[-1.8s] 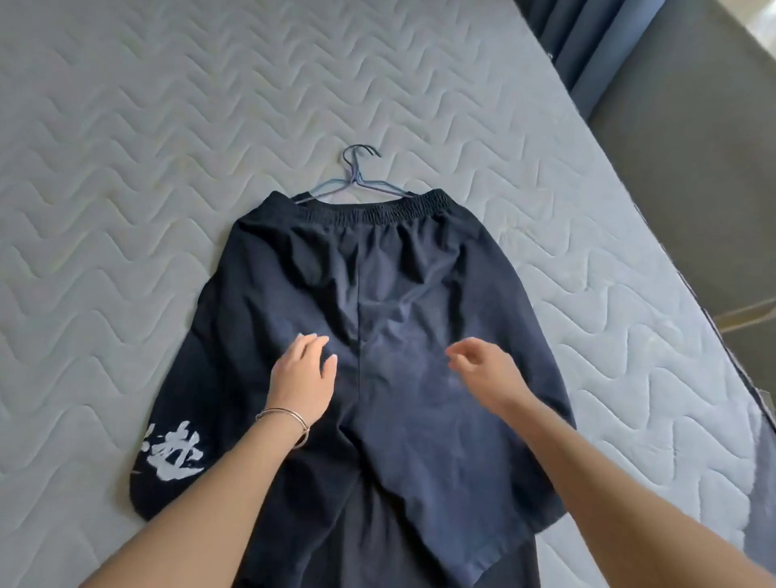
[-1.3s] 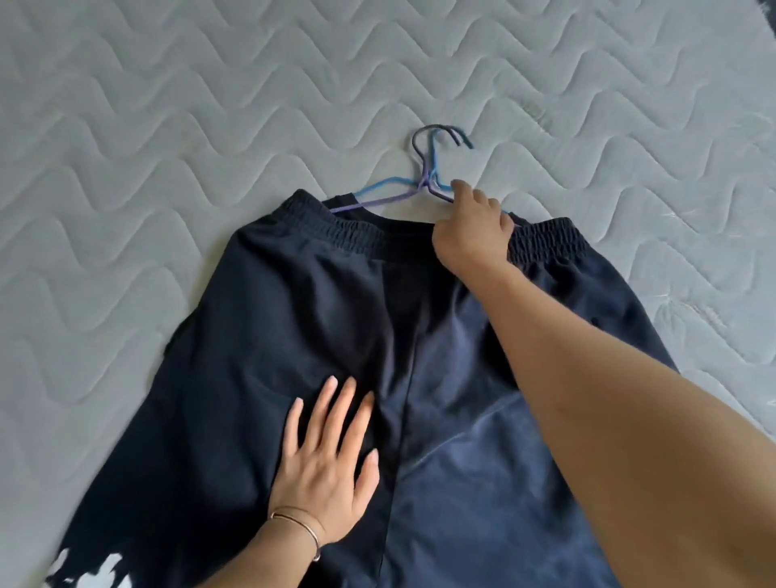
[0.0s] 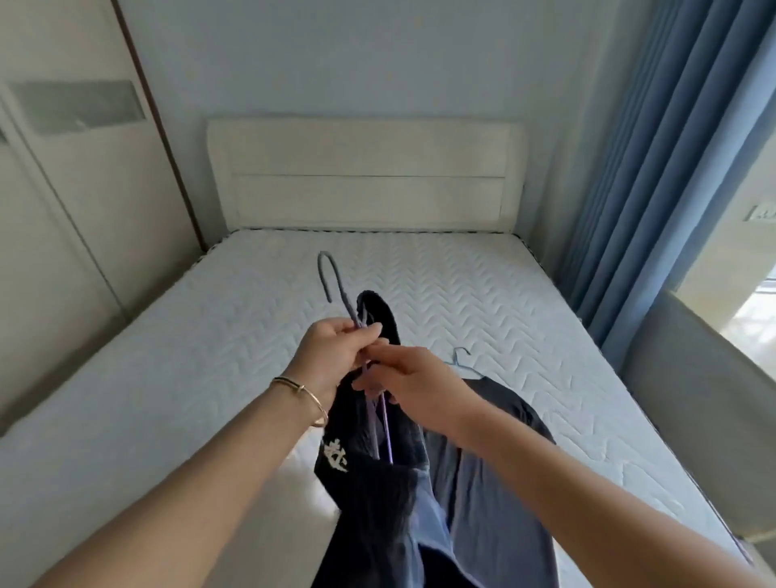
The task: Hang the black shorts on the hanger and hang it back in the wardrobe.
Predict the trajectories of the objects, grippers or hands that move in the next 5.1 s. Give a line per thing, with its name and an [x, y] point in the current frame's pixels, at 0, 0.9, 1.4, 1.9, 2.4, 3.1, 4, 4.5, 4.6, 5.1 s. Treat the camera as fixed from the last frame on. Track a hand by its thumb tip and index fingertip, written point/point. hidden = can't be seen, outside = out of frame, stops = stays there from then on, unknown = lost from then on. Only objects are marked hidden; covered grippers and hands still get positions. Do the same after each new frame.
black shorts on purple hanger: [378, 485] hidden hidden hidden hidden outside outside outside outside outside

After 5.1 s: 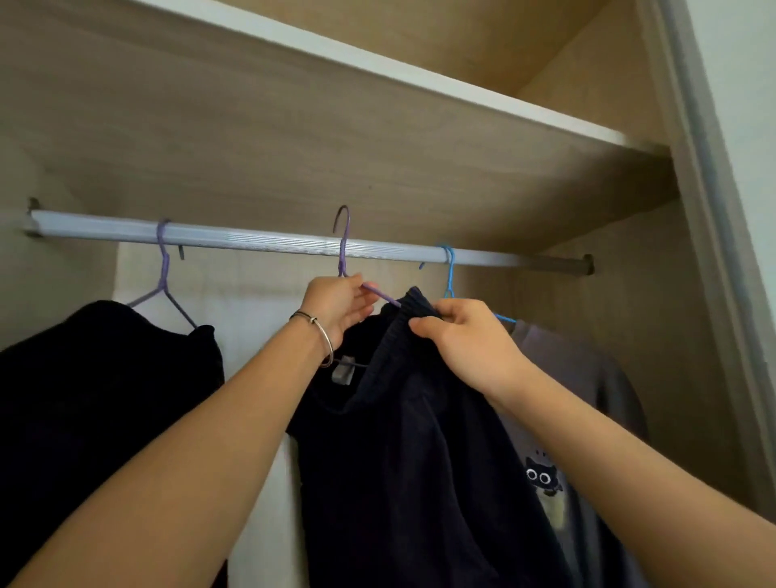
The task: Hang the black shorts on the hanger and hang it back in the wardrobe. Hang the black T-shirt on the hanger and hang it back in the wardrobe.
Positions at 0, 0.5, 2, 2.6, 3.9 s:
black shorts on purple hanger: [412, 455] [305, 457] [270, 532] outside hidden
left hand: [360, 275]/[368, 279] [283, 294]/[292, 307] outside unknown
right hand: [410, 320]/[411, 336] [309, 334]/[311, 355] outside unknown

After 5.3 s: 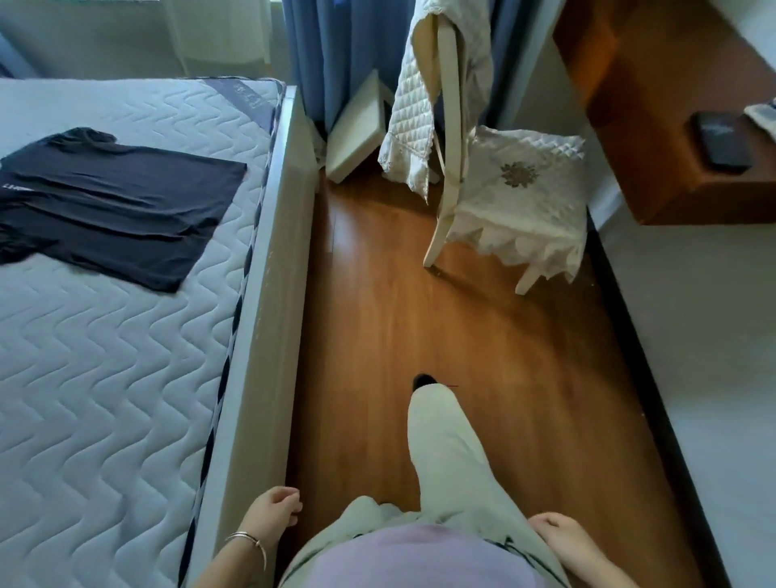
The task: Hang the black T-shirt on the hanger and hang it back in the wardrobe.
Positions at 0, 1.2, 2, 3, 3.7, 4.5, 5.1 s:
black T-shirt on blue hanger: [115, 206] [115, 206] [115, 206] [77, 211] [32, 120] outside outside
left hand: [293, 497]/[298, 498] [216, 277]/[222, 275] [68, 189]/[71, 196] [39, 219]/[27, 228] outside unknown
right hand: [531, 522]/[525, 533] [336, 177]/[334, 183] [111, 120]/[112, 129] outside outside outside unknown

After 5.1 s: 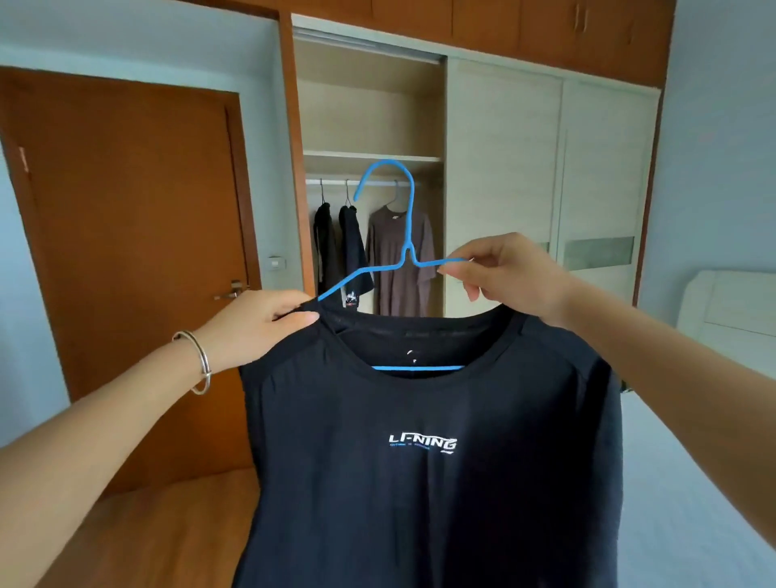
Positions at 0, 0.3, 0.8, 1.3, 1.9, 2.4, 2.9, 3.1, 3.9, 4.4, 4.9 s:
black T-shirt on blue hanger: [430, 455] [321, 427] [257, 394] [256, 356] [269, 335] [322, 324] [359, 309] [363, 300] [376, 288] [397, 269] [397, 247]
left hand: [321, 312]/[335, 312] [233, 292]/[230, 307] [222, 272]/[231, 283] [222, 265]/[229, 269] [240, 271]/[242, 272] [313, 255]/[316, 259] [360, 248]/[362, 254] [365, 244]/[366, 249] [382, 233]/[380, 238] [390, 226]/[388, 230] [384, 224]/[380, 217]
right hand: [443, 259]/[439, 275] [325, 259]/[317, 271] [271, 278]/[270, 277] [284, 275]/[288, 282] [298, 269]/[296, 272] [347, 265]/[348, 265] [361, 281]/[367, 275] [366, 279]/[368, 273] [366, 270]/[373, 271] [419, 238]/[420, 242] [405, 214]/[404, 218]

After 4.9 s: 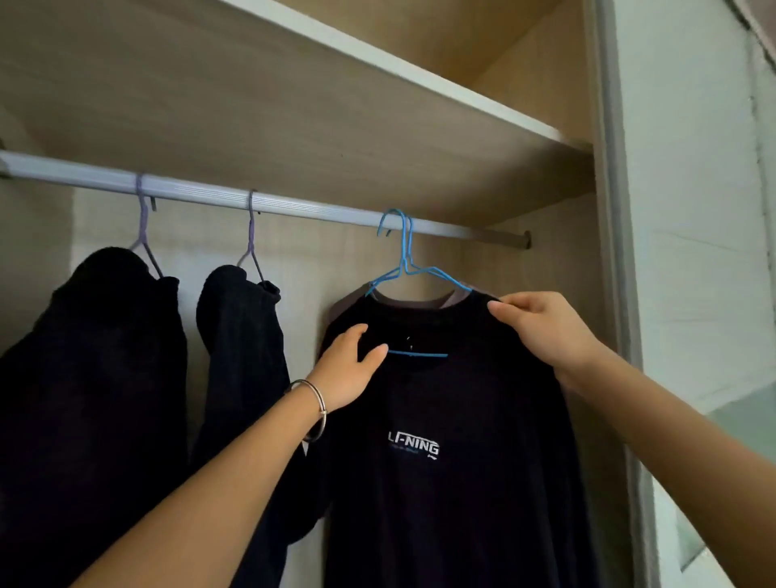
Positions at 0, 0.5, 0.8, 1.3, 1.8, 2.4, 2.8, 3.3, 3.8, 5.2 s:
black shorts on purple hanger: [246, 388] [246, 388] [246, 388] [246, 388] [246, 388] [246, 388] [249, 391] [245, 394] [130, 397] [133, 413]
black T-shirt on blue hanger: [443, 443] [371, 384] [373, 382] [374, 387] [386, 406] [361, 314] [361, 314] [361, 314] [361, 314] [357, 376]
grey cat T-shirt on blue hanger: [352, 303] [352, 303] [352, 303] [461, 375] [466, 389] [409, 335] stops
black trousers on purple hanger: [97, 406] [97, 406] [97, 406] [97, 406] [97, 406] [97, 406] [76, 412] [65, 412] outside outside
left hand: [386, 344]/[367, 318] [384, 268]/[387, 268] [401, 255]/[394, 271] [387, 274]/[393, 281] [397, 287]/[393, 295] [317, 241]/[313, 255] [117, 267]/[88, 269] [51, 251]/[46, 257] outside [92, 263]/[87, 279]
right hand: [487, 305]/[481, 325] [403, 273]/[396, 281] [412, 256]/[411, 288] [457, 292]/[454, 299] [452, 290]/[452, 298] [382, 232]/[372, 236] [202, 231]/[233, 233] [213, 275]/[207, 253] [122, 265]/[94, 244] [334, 274]/[326, 287]

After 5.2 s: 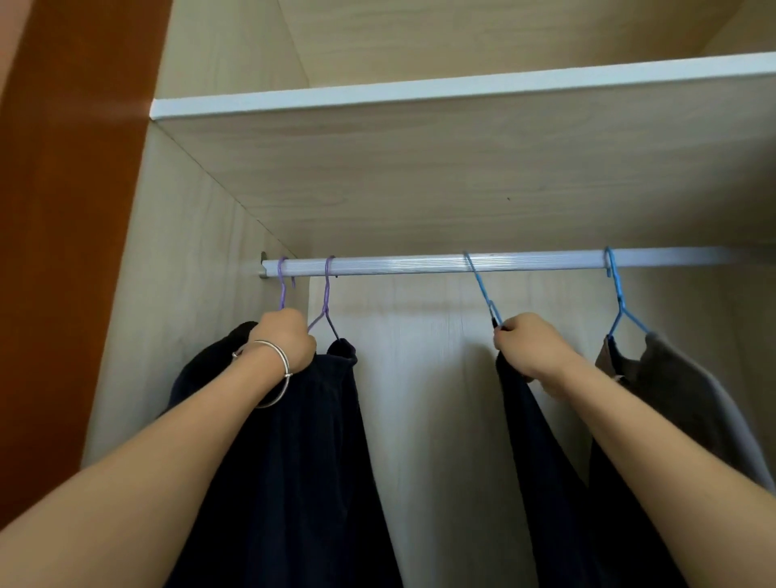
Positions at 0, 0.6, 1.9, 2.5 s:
black shorts on purple hanger: [309, 479] [278, 466] [291, 452] [291, 452]
black T-shirt on blue hanger: [546, 473] [368, 465] [356, 453] [368, 458]
grey cat T-shirt on blue hanger: [679, 449] [679, 449] [680, 492] [504, 467]
left hand: [299, 337]/[293, 351] [287, 336]/[284, 339] [351, 345]/[341, 348] [352, 344]/[357, 364]
right hand: [508, 334]/[500, 349] [371, 343]/[369, 346] [605, 356]/[612, 346] [458, 344]/[452, 344]

